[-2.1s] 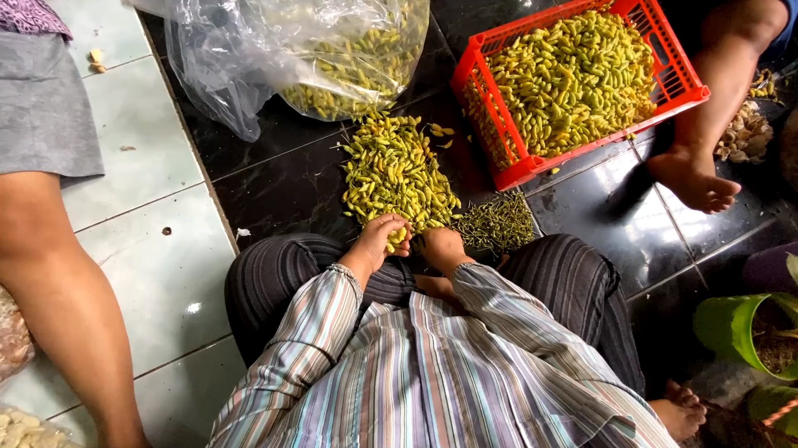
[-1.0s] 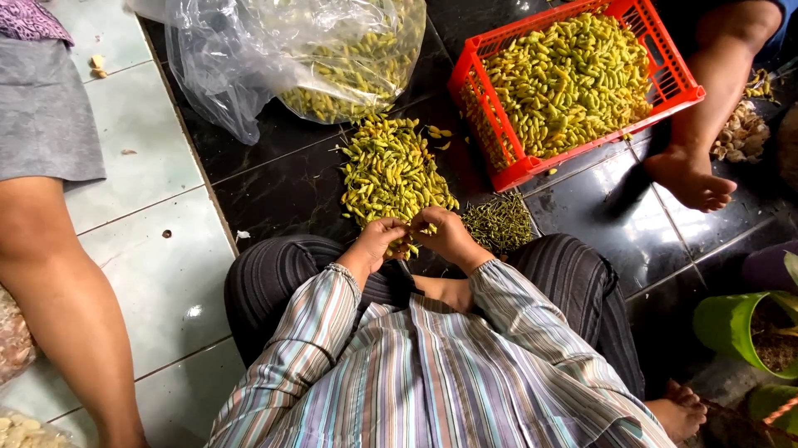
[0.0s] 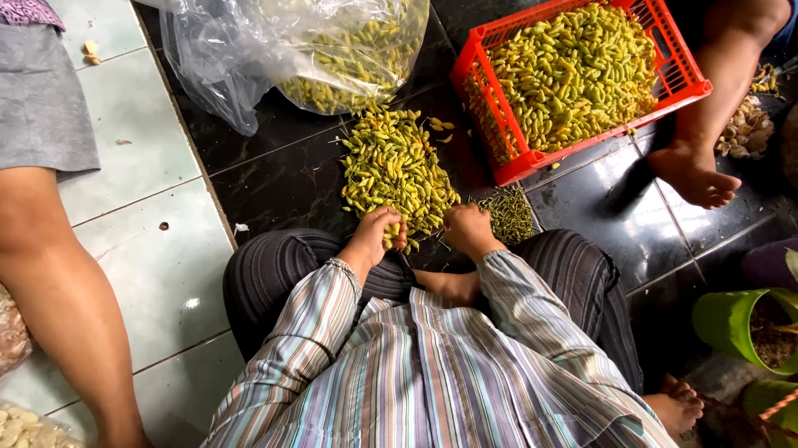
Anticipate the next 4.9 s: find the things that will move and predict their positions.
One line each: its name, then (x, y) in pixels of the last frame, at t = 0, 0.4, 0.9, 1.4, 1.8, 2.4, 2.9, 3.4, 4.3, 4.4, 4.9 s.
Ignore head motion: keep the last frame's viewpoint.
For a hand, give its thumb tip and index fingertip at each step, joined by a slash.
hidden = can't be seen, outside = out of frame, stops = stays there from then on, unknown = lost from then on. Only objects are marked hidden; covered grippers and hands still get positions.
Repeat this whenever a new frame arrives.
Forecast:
left hand: (402, 212)/(399, 214) (403, 219)/(402, 218) (408, 222)/(408, 222) (405, 219)/(403, 219) (395, 210)/(396, 212) (407, 223)/(406, 222) (406, 224)/(404, 224) (408, 222)/(405, 223) (550, 13)/(543, 26) (499, 67)/(492, 75) (353, 184)/(354, 186)
right hand: (450, 228)/(450, 228) (419, 244)/(426, 244) (418, 228)/(418, 219) (418, 220)/(417, 217) (453, 221)/(451, 219) (413, 225)/(415, 224) (412, 215)/(413, 221) (433, 205)/(440, 214) (455, 211)/(462, 200) (444, 209)/(452, 200) (411, 229)/(406, 222)

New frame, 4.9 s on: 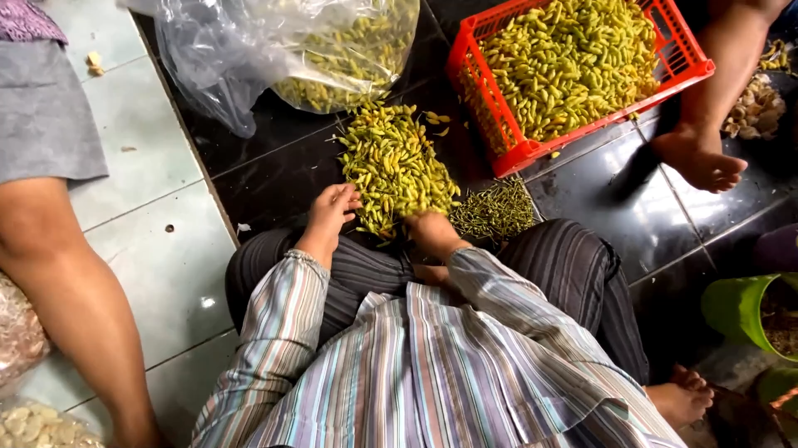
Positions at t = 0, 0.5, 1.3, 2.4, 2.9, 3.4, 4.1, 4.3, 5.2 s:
left hand: (350, 186)/(353, 187) (374, 204)/(368, 202) (376, 218)/(368, 210) (403, 240)/(400, 237) (401, 231)/(407, 226) (396, 225)/(399, 224) (414, 230)/(409, 235) (405, 226)/(407, 227) (405, 218)/(406, 221)
right hand: (413, 228)/(408, 221) (427, 216)/(426, 204) (418, 223)/(420, 209) (409, 237)/(410, 235) (440, 216)/(443, 204) (418, 204)/(425, 200) (430, 223)/(441, 224) (445, 219)/(441, 220) (413, 221)/(412, 215)

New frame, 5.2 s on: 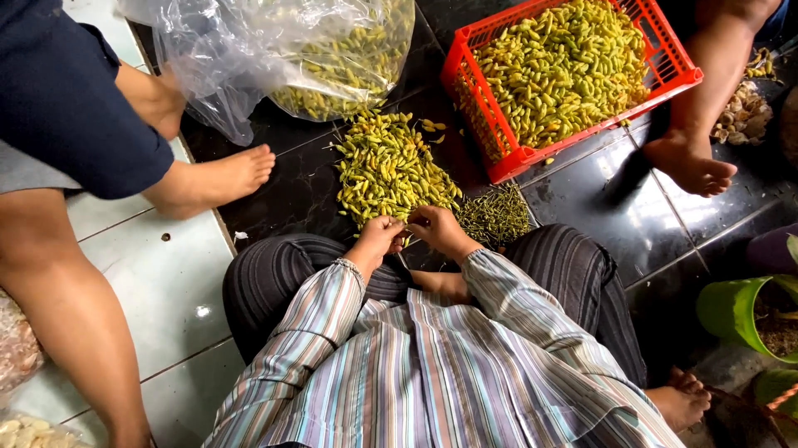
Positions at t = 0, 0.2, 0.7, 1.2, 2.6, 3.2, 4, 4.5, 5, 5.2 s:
right hand: (411, 224)/(409, 219) (411, 228)/(413, 227) (440, 229)/(441, 227) (419, 231)/(422, 229) (422, 233)/(423, 231) (411, 233)/(416, 231) (413, 228)/(413, 224) (408, 227)/(408, 220) (415, 222)/(416, 224) (414, 223)/(417, 227)

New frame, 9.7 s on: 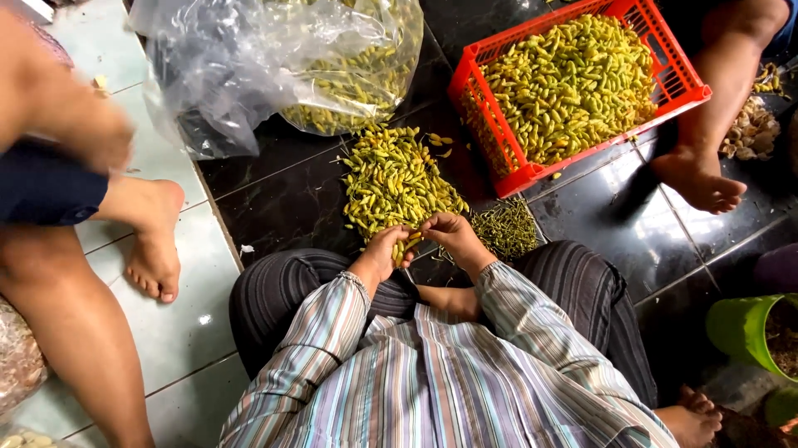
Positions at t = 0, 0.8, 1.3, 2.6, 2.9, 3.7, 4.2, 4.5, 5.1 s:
left hand: (411, 232)/(413, 229) (411, 234)/(409, 235) (402, 229)/(401, 228) (399, 224)/(399, 224) (394, 228)/(395, 233) (411, 236)/(407, 242) (400, 228)/(398, 230) (396, 226)/(396, 227) (412, 240)/(411, 239)
right hand: (420, 233)/(420, 228) (439, 241)/(442, 236) (418, 248)/(421, 244) (416, 250)/(412, 243) (423, 255)/(423, 247) (419, 239)/(420, 240) (425, 249)/(418, 247) (407, 258)/(402, 254) (418, 227)/(422, 232)

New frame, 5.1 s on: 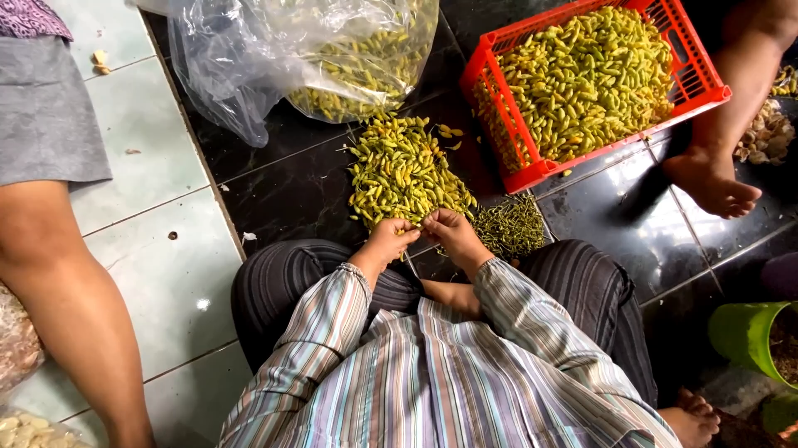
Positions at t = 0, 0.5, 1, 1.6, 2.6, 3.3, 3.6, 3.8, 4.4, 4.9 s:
handful of yellow-green chili peppers: (407, 233) (403, 235) (400, 235) (404, 237) (510, 126) hidden hidden hidden hidden hidden
left hand: (417, 233)/(416, 232) (412, 220)/(413, 224) (404, 216)/(411, 224) (413, 223)/(410, 226) (524, 73)/(514, 92) (329, 188)/(335, 189) (355, 198)/(357, 199) (373, 204)/(369, 203) (409, 244)/(408, 240) (409, 242)/(402, 246)
right hand: (424, 220)/(428, 226) (451, 230)/(441, 226) (411, 251)/(413, 249) (422, 231)/(424, 225) (432, 238)/(438, 230) (384, 244)/(381, 235) (386, 228)/(384, 225) (410, 225)/(408, 215) (411, 229)/(415, 232) (447, 230)/(448, 229)

